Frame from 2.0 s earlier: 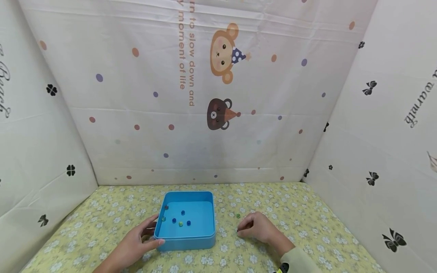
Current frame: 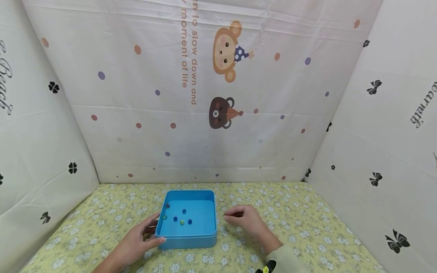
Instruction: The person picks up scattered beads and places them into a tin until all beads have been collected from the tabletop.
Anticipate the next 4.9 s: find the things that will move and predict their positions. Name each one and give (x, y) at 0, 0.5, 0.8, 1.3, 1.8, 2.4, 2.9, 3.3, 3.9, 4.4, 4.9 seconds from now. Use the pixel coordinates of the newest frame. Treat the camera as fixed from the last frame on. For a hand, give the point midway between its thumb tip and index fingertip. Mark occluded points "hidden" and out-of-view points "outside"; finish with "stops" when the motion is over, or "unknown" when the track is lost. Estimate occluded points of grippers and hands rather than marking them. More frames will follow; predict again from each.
reddish-brown bead: (225, 215) (217, 208) (211, 207) (202, 206) (193, 205) (185, 206) (182, 209) (181, 211) (181, 213) (182, 218) (179, 220)
right hand: (225, 218) (218, 211) (212, 210) (201, 209) (193, 209) (185, 210) (181, 213) (181, 214) (181, 216) (181, 214) (183, 210)

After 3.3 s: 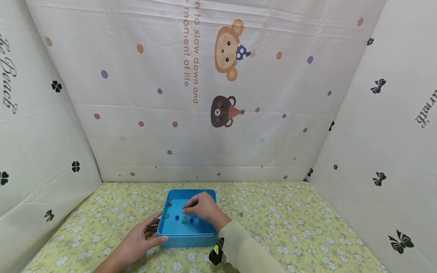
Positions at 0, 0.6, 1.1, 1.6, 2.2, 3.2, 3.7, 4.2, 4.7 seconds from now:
reddish-brown bead: (183, 210) (183, 212) (183, 216) (180, 219) stops
right hand: (183, 213) (183, 214) (183, 213) (185, 209) (198, 202) (227, 200) (236, 203) (242, 212) (242, 217)

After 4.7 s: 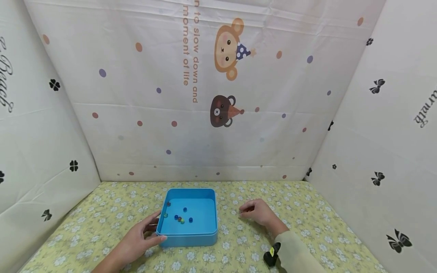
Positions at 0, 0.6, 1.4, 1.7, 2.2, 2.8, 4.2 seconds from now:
green bead: (240, 214) (240, 214) (240, 213) (240, 213) (240, 213) (239, 210) (210, 201)
right hand: (241, 216) (241, 218) (241, 217) (241, 218) (241, 217) (239, 214) (210, 204)

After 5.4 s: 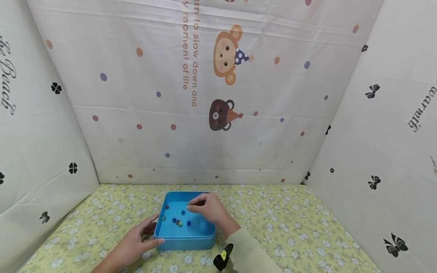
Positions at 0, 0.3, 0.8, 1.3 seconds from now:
green bead: (187, 206) (185, 207) (183, 211) (182, 216)
right hand: (187, 209) (185, 210) (182, 215) (181, 220)

